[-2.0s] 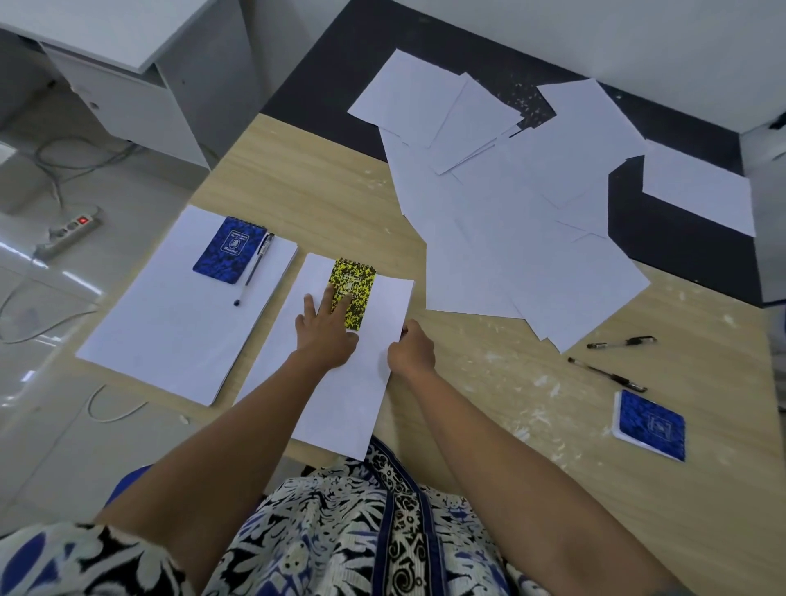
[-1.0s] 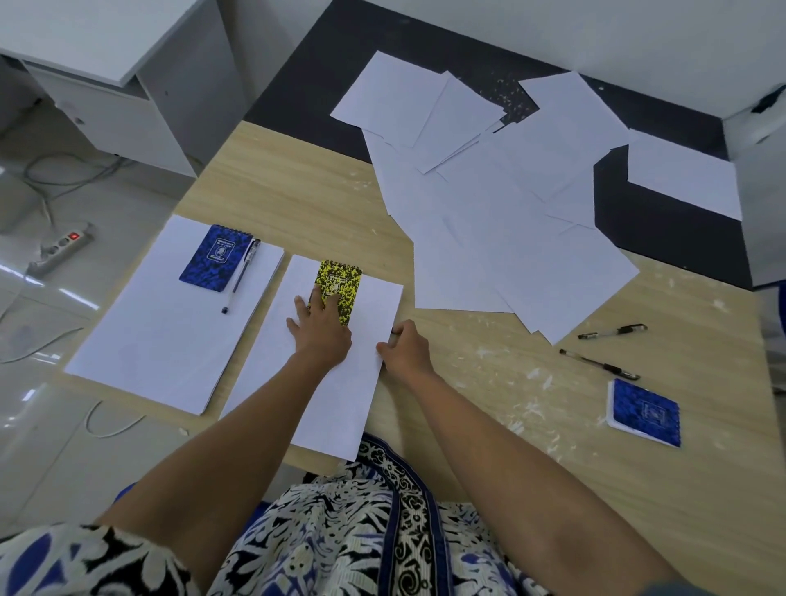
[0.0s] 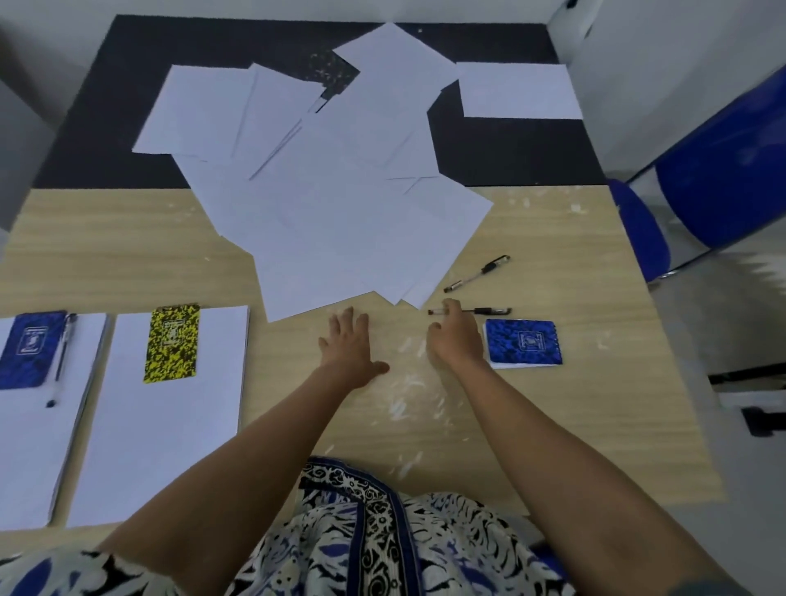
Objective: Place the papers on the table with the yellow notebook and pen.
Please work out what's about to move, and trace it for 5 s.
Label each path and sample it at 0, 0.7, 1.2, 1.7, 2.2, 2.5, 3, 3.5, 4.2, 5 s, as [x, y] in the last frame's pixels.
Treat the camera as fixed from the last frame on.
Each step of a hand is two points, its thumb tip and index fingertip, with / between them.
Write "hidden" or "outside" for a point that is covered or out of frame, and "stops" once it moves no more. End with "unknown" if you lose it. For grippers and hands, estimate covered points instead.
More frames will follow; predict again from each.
black-capped pen: [470, 311] [417, 305] [239, 329] [201, 342] [198, 357] [200, 356] [200, 356] [205, 343] stops
left hand: [388, 365]/[361, 315] [347, 343]/[339, 314] [243, 336]/[240, 348] [204, 359]/[201, 361] [185, 359]/[162, 348] [188, 362]/[161, 344] [180, 361]/[158, 343] [199, 360]/[196, 355] [192, 365]/[189, 364] [185, 363]/[185, 368]
right hand: [439, 321]/[446, 304] [394, 344]/[392, 341] [261, 372]/[253, 374] [231, 391]/[241, 388] [239, 401]/[242, 381] [233, 407]/[219, 363] [216, 412]/[195, 371] [243, 396]/[260, 348] [245, 406]/[262, 355] [252, 418]/[273, 367]

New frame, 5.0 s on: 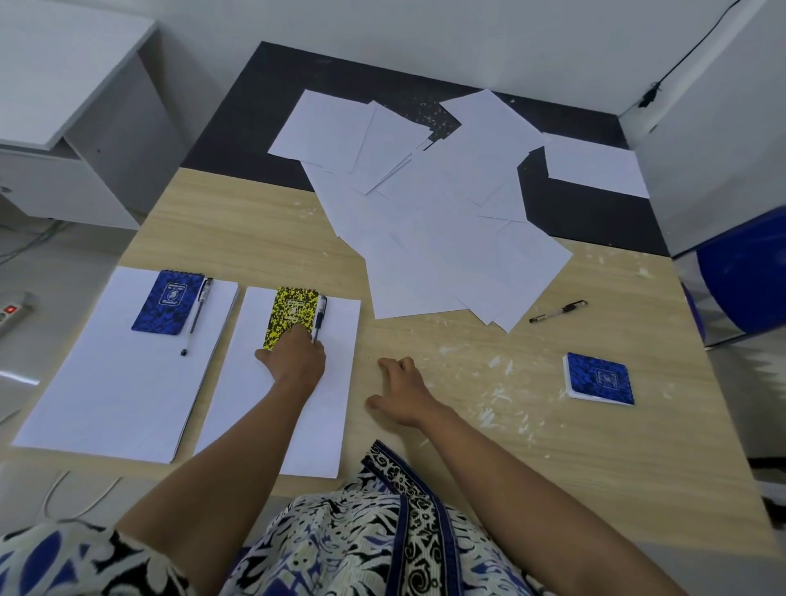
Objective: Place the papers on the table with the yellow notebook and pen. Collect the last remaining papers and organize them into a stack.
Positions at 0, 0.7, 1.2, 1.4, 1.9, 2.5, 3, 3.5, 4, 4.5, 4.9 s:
bunch of loose white paper sheets: [445, 249] [445, 249] [445, 249] [445, 249] [453, 260] [440, 265] [444, 270] [446, 270] [450, 269] [455, 272] [462, 274]
left hand: [308, 340]/[306, 344] [331, 333]/[316, 322] [426, 361]/[423, 343] [449, 358]/[440, 331] [480, 343]/[466, 299] [444, 310]/[411, 272] [446, 321]/[420, 277] [443, 320]/[406, 277] [443, 320]/[403, 276] [443, 321]/[413, 284] [441, 319]/[416, 284]
right hand: [366, 399]/[382, 358] [375, 400]/[389, 367] [454, 374]/[458, 358] [498, 357]/[499, 344] [526, 320]/[530, 301] [493, 309]/[502, 293] [483, 308]/[500, 291] [483, 308]/[516, 280] [492, 304]/[525, 290] [499, 311]/[534, 293] [516, 317]/[531, 290]

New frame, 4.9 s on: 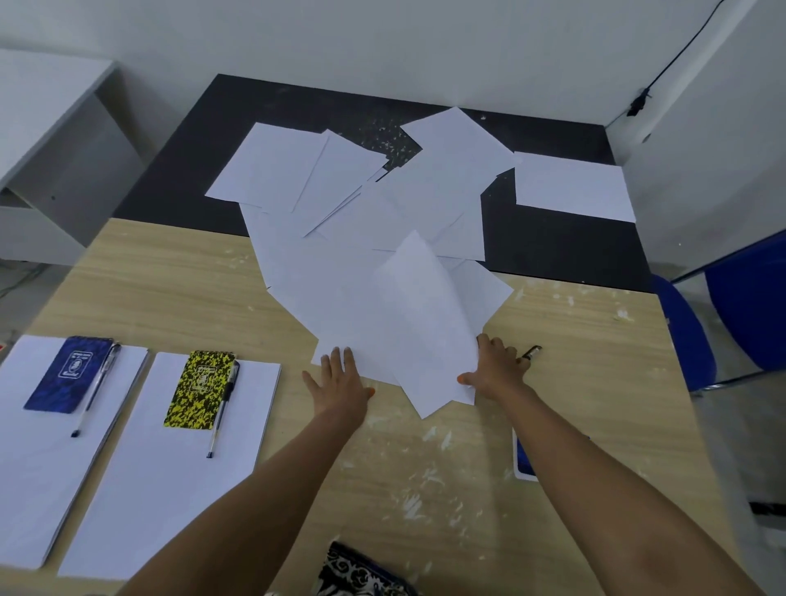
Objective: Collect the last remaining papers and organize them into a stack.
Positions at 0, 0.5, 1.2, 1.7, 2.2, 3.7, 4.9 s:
bunch of loose white paper sheets: [408, 322] [404, 339] [402, 343] [406, 340] [407, 311] [402, 356] [405, 380]
left hand: [369, 383]/[342, 344] [368, 384]/[362, 348] [369, 383]/[362, 345] [372, 385]/[335, 336] [365, 360]/[342, 318] [371, 445]/[355, 389] [368, 465]/[352, 404]
right hand: [458, 378]/[480, 344] [452, 374]/[482, 316] [444, 367]/[475, 306] [447, 349]/[471, 332] [446, 336]/[455, 336] [463, 442]/[458, 416] [433, 451]/[456, 433]

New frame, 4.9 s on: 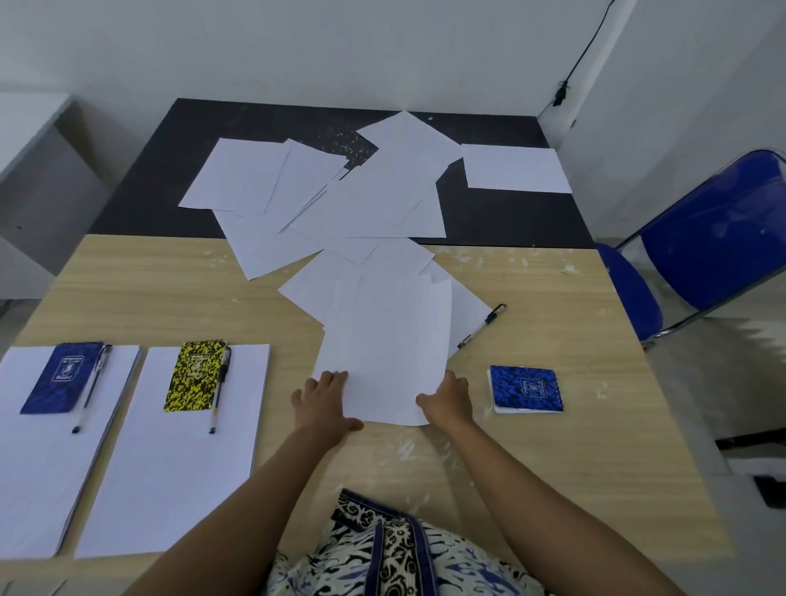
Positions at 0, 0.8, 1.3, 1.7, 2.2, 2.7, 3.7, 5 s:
bunch of loose white paper sheets: [387, 347] [380, 348] [379, 351] [389, 332] [394, 323] [390, 334] [389, 336] [366, 303]
left hand: [362, 419]/[341, 368] [359, 423]/[335, 375] [347, 381]/[320, 368] [349, 343]/[338, 324] [370, 352]/[352, 328] [372, 362]/[357, 347] [348, 359]/[319, 343] [317, 332]/[313, 311]
right hand: [419, 397]/[438, 382] [407, 391]/[431, 374] [414, 386]/[417, 382] [408, 369]/[416, 362] [432, 356]/[433, 344] [438, 358]/[447, 348] [427, 361]/[436, 353] [437, 354]/[439, 330]

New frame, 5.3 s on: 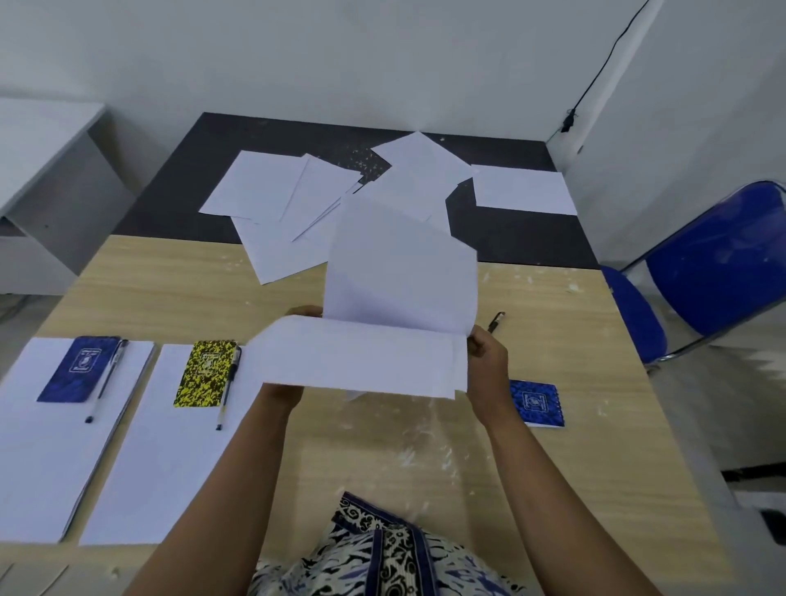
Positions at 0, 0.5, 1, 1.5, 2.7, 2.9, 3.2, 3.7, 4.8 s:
bunch of loose white paper sheets: [387, 322] [381, 342] [394, 311] [391, 320] [392, 311] [380, 303] [368, 296] [358, 255] [368, 269]
left hand: [315, 324]/[314, 332] [328, 327]/[325, 309] [330, 308]/[320, 296] [338, 305]/[328, 280] [339, 322]/[345, 303] [329, 304]/[330, 291] [321, 291]/[320, 286] [319, 248]/[307, 242] [334, 267]/[322, 248]
right hand: [446, 342]/[444, 343] [437, 348]/[436, 331] [438, 333]/[446, 318] [445, 323]/[454, 302] [433, 333]/[437, 307] [423, 325]/[422, 312] [412, 318]/[407, 308] [394, 270]/[389, 266] [400, 278]/[398, 276]

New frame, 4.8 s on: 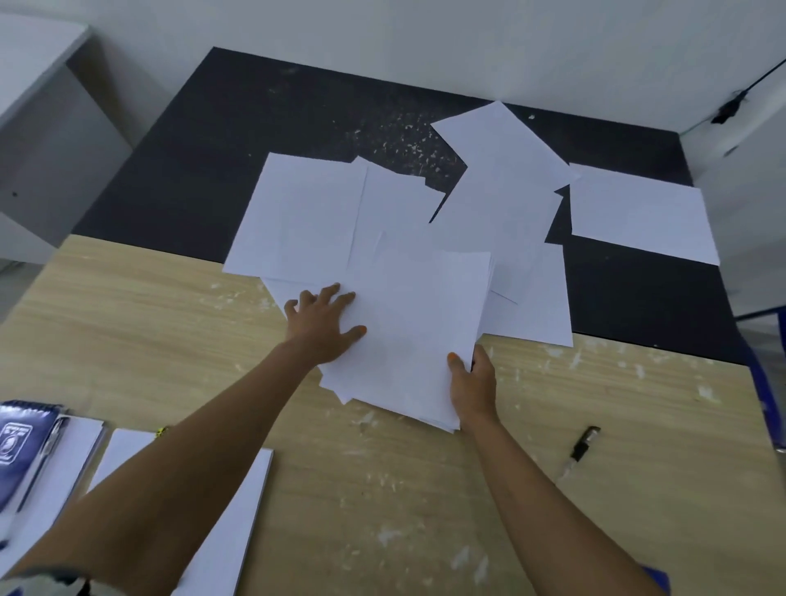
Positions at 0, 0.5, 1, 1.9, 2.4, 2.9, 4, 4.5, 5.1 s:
bunch of loose white paper sheets: [409, 334] [409, 336] [424, 325] [421, 321] [495, 257] [449, 279] [380, 313] [371, 307] [383, 394]
left hand: [362, 325]/[349, 289] [344, 321]/[326, 289] [352, 324]/[351, 324] [287, 325]/[276, 329] [288, 328]/[281, 334] [290, 334]/[295, 334] [339, 321]/[327, 308] [318, 345]/[310, 322] [320, 450]/[312, 414]
right hand: [455, 355]/[452, 353] [459, 355]/[454, 349] [478, 358]/[472, 355] [467, 347]/[462, 338] [505, 325]/[501, 327] [490, 322]/[488, 315] [419, 364]/[427, 341] [417, 357]/[440, 337] [442, 458]/[450, 432]

